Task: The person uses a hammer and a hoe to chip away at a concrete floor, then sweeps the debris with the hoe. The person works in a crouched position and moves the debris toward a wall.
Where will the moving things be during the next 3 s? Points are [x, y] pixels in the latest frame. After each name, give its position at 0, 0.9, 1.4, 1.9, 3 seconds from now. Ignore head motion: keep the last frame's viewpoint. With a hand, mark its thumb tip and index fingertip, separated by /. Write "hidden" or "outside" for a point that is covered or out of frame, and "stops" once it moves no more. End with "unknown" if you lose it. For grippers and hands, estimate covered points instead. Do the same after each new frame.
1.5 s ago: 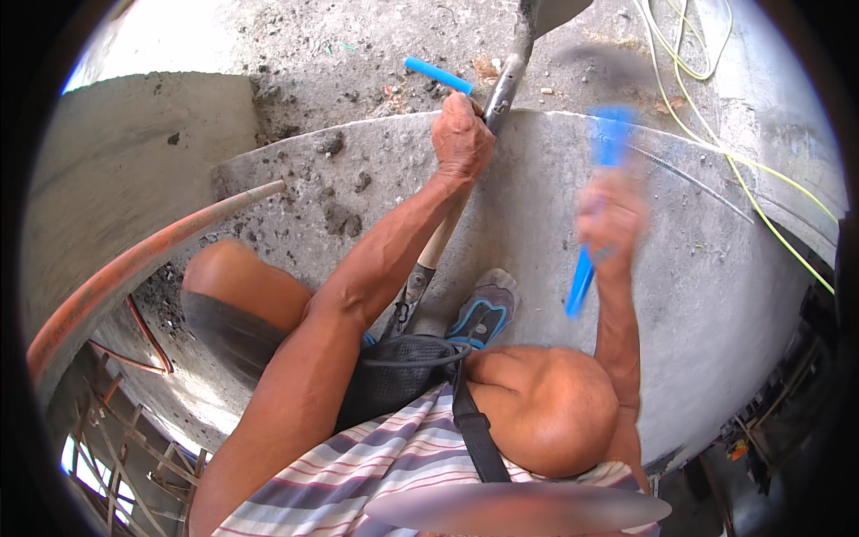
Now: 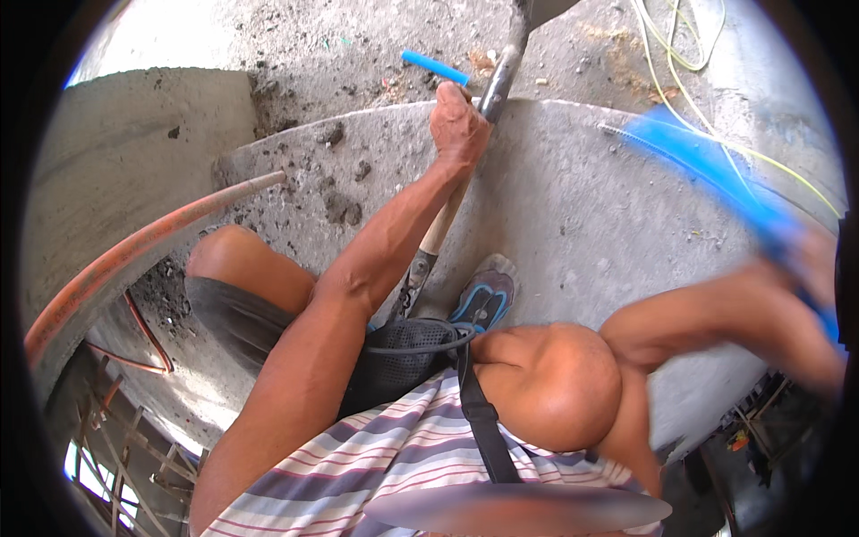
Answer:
claw hammer with blue handle: [732, 185] [574, 255] [581, 254] [758, 253] [667, 161]
shovel with wooden shaft and D-grip: [471, 150] [440, 158] [446, 154] [437, 141] [439, 133]
left hand: [465, 102]/[462, 98] [455, 149]/[451, 161] [468, 149]/[462, 157] [440, 157]/[428, 155] [436, 159]/[426, 159]
right hand: [707, 208]/[703, 194] [567, 252]/[560, 261] [577, 245]/[569, 256] unknown

